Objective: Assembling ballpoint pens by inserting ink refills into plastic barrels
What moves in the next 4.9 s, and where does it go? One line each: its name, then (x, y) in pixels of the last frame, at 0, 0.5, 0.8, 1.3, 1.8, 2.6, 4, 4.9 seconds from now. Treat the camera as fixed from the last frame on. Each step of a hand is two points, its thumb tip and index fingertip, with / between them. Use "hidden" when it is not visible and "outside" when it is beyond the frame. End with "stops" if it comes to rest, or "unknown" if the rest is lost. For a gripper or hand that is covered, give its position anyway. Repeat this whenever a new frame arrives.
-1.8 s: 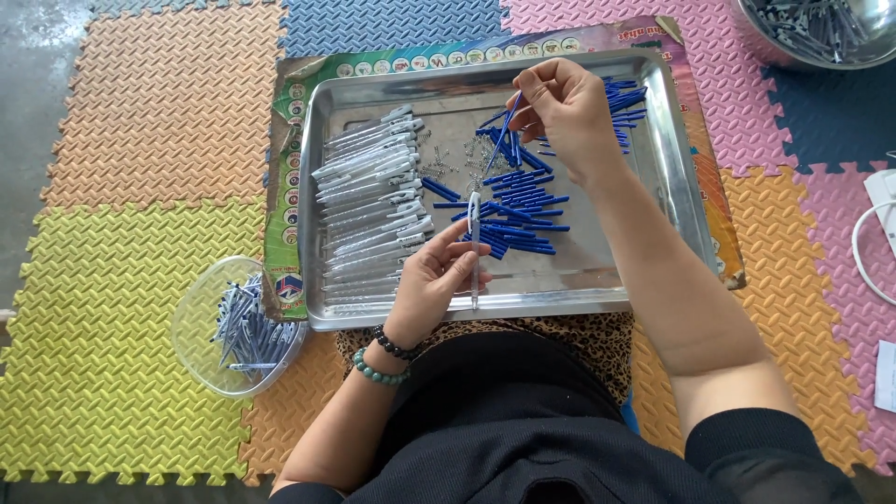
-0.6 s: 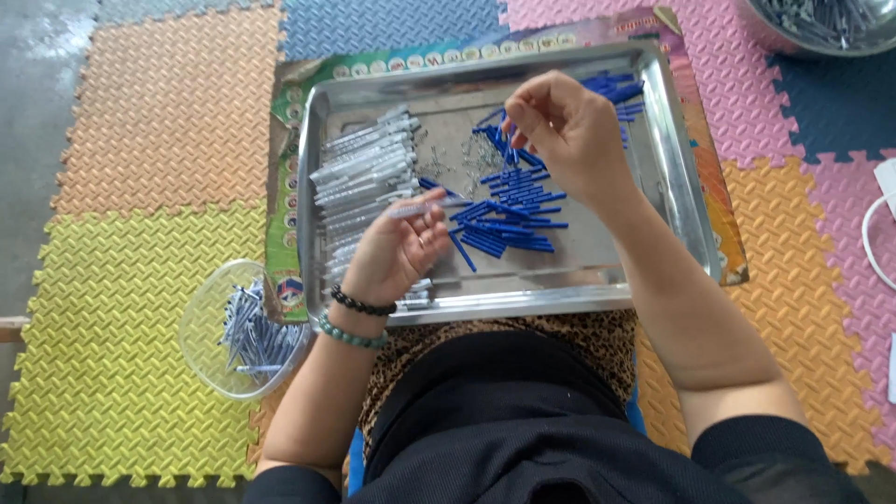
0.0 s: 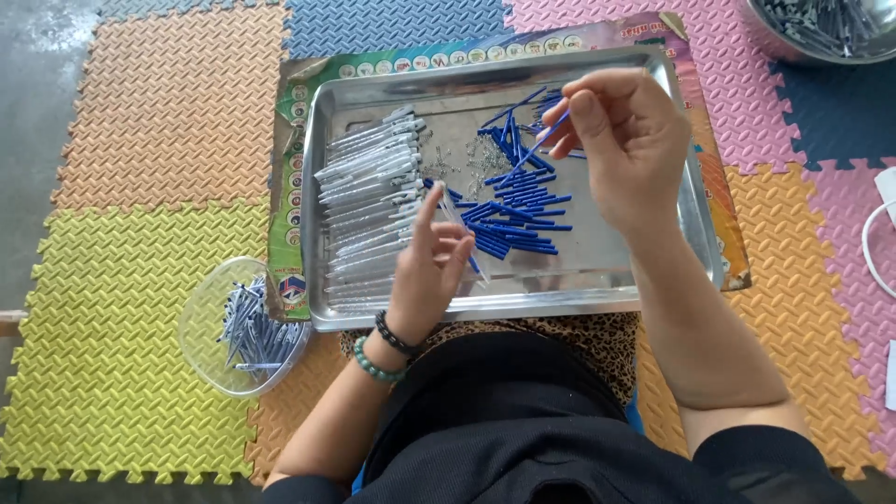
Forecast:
clear pen barrel with white clip: (459, 231) (479, 247) (479, 248) (469, 249) (470, 248) (482, 249) (481, 259) (270, 217)
thin blue ink refill: (533, 148) (498, 195) (486, 212) hidden hidden hidden hidden hidden
short blue plunger tube: hidden hidden hidden (510, 158) (514, 167) (495, 193) (486, 221) (252, 185)
left hand: (473, 245)/(436, 188) (483, 266)/(466, 216) (485, 269)/(471, 220) (479, 268)/(471, 228) (478, 267)/(469, 226) (484, 272)/(480, 231) (483, 273)/(478, 231) (292, 246)/(265, 225)
right hand: (574, 101)/(573, 92) (523, 154)/(511, 149) (492, 182)/(472, 176) (512, 156)/(523, 147) (523, 176)/(513, 169) (490, 213)/(493, 168) (490, 218)/(486, 216) (508, 171)/(507, 171)

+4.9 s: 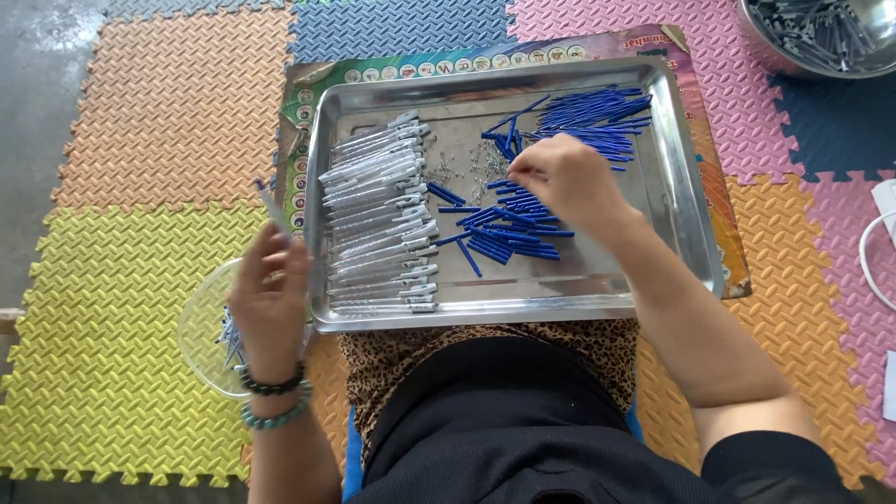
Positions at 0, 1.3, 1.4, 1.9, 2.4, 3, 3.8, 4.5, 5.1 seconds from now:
clear pen barrel with white clip: hidden (440, 225) (466, 238) (471, 248) (467, 245) (461, 248) (463, 250) (464, 247) (488, 246)
small metal spring: hidden (504, 160) (502, 162) (498, 168) (495, 164) (477, 216) (484, 235) (482, 193) (497, 226)
left hand: (299, 246)/(273, 225) (444, 235)/(443, 217) (465, 238)/(470, 219) (476, 250)/(469, 225) (473, 252)/(461, 231) (465, 244)/(446, 228) (469, 247)/(449, 229) (470, 245)/(451, 230) (494, 263)/(484, 239)
right hand: (514, 173)/(513, 173) (510, 165)/(503, 153) (509, 165)/(501, 152) (500, 171)/(498, 163) (502, 163)/(498, 158) (484, 218)/(482, 210) (494, 237)/(487, 235) (485, 201)/(483, 193) (504, 225)/(501, 218)

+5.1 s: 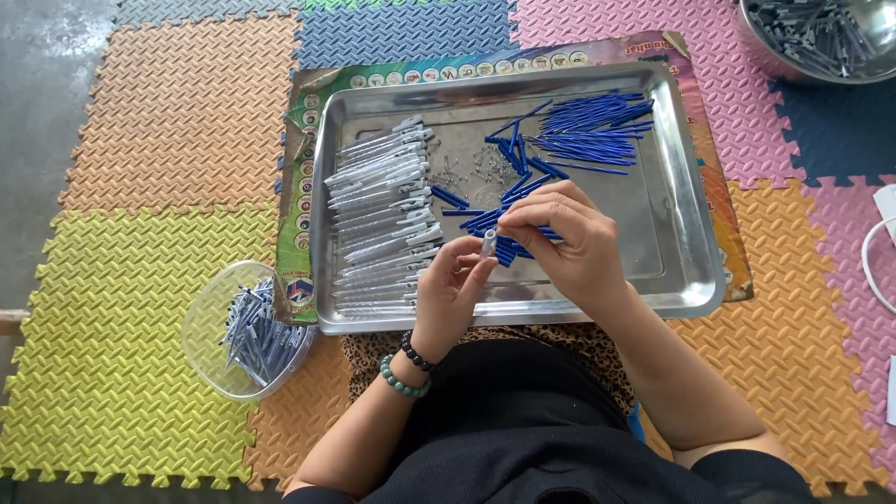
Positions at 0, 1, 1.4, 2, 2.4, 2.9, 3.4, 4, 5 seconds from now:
clear pen barrel with white clip: (487, 248) (468, 249) (481, 254) (490, 258) (485, 258) (476, 254) (482, 257) stops
thin blue ink refill: (588, 169) (584, 172) (593, 172) (522, 194) hidden hidden hidden hidden hidden
left hand: (492, 265)/(483, 241) (467, 253)/(461, 220) (483, 264)/(483, 228) (489, 272)/(493, 236) (487, 269)/(488, 232) (477, 264)/(470, 222) (484, 268)/(479, 225) (491, 273)/(492, 231) (483, 269)/(482, 227)
right hand: (502, 227)/(500, 221) (606, 174)/(609, 172) (576, 184)/(583, 174) (528, 177)/(520, 165) (507, 200)/(486, 163) (517, 215)/(517, 215) (520, 220)/(511, 211) (498, 214)/(491, 199) (493, 214)/(488, 196)

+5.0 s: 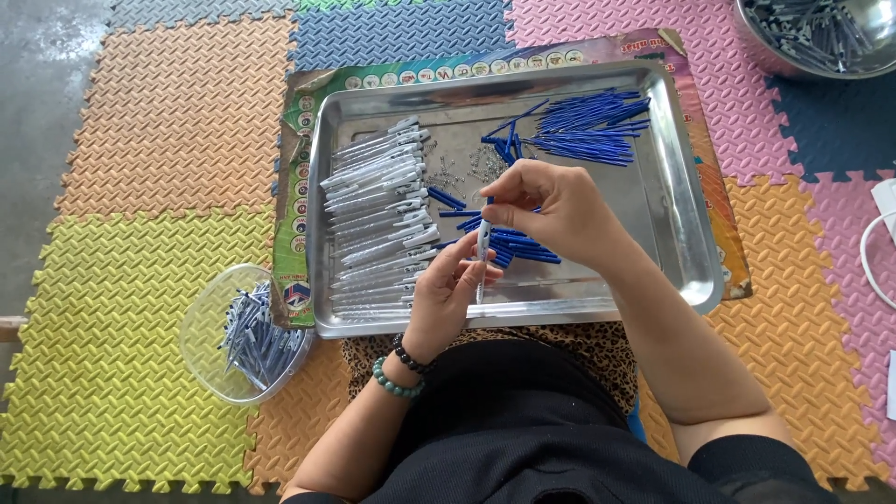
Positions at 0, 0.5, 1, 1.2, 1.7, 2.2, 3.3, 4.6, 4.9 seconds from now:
clear pen barrel with white clip: (483, 255) (482, 255) (493, 242) (491, 243) (327, 233) hidden hidden hidden hidden
short blue plunger tube: (489, 209) (486, 213) (504, 196) (501, 196) hidden hidden hidden hidden hidden
small metal spring: hidden hidden hidden hidden hidden (497, 178) (505, 233) hidden hidden
left hand: (480, 269)/(479, 226) (482, 267)/(479, 225) (486, 270)/(487, 235) (484, 270)/(486, 235) (350, 258)/(335, 230) (218, 317)/(198, 299) (498, 270)/(501, 249) (501, 273)/(495, 242) (493, 270)/(488, 237)
right hand: (490, 213)/(485, 195) (494, 210)/(484, 207) (513, 188)/(505, 192) (510, 191)/(500, 193) (522, 148)/(513, 141) (500, 176)/(506, 174) (510, 237)/(511, 221) (615, 164)/(620, 163) (617, 176)/(620, 168)

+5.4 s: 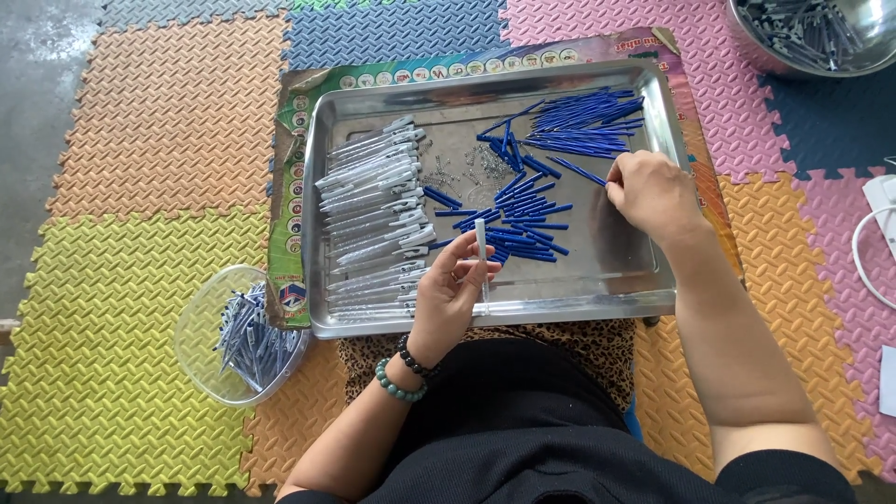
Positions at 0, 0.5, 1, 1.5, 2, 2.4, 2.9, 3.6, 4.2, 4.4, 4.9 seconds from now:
thin blue ink refill: (613, 162) (577, 163) (541, 188) (504, 221) hidden hidden hidden hidden hidden hidden hidden
short blue plunger tube: hidden hidden hidden hidden hidden hidden (539, 235) (525, 228) (502, 221) (497, 225) (495, 227)
left hand: (486, 265)/(478, 226) (491, 270)/(486, 229) (499, 277)/(496, 236) (499, 280)/(500, 241) (495, 277)/(492, 236) (493, 276)/(490, 236) (496, 277)/(492, 235) (500, 277)/(497, 236) (497, 277)/(494, 235) stops
right hand: (614, 185)/(616, 183) (597, 152)/(606, 148) (550, 170)/(546, 151) (506, 210)/(505, 185) (559, 232)/(560, 228) (556, 238)/(556, 234) (551, 243)/(554, 232) (539, 223)/(532, 218) (506, 214)/(503, 201) (507, 217)/(496, 208) (503, 221)/(494, 216)

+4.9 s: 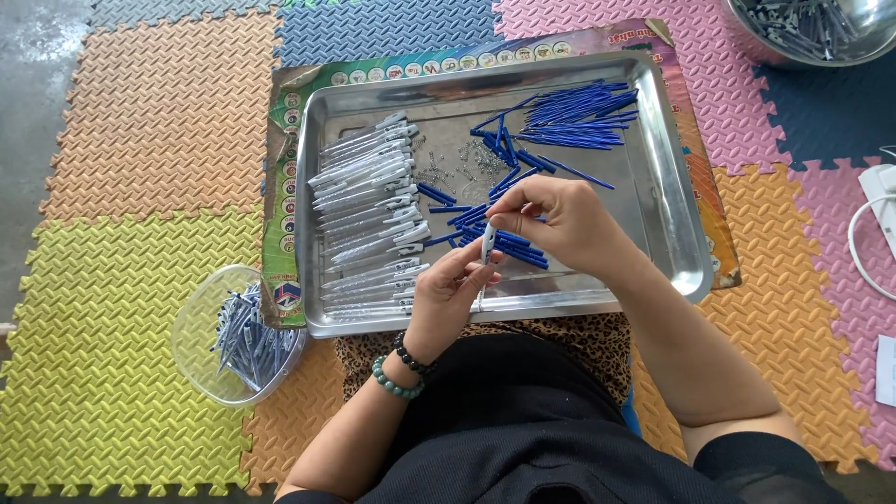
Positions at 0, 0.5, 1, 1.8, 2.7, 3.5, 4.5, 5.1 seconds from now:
clear pen barrel with white clip: (486, 258) (272, 237) hidden hidden hidden hidden hidden hidden
thin blue ink refill: (577, 172) (577, 172) (577, 172) (577, 172) (577, 172) (581, 164) (534, 202) hidden
short blue plunger tube: (491, 224) (249, 207) hidden hidden hidden hidden hidden hidden
small metal spring: hidden hidden (487, 181) (483, 210) (487, 242) hidden hidden hidden
left hand: (489, 270)/(486, 229) (299, 259)/(285, 232) (206, 307)/(179, 288) (394, 291)/(398, 270) (485, 275)/(489, 244) (482, 271)/(480, 232) (487, 275)/(491, 244) (482, 268)/(485, 233)
right hand: (499, 218)/(490, 213) (499, 167)/(499, 165) (491, 174)/(497, 171) (491, 217)/(478, 206) (497, 244)/(496, 232) (613, 176)/(617, 176) (568, 174)/(589, 154) (542, 227)/(543, 219)

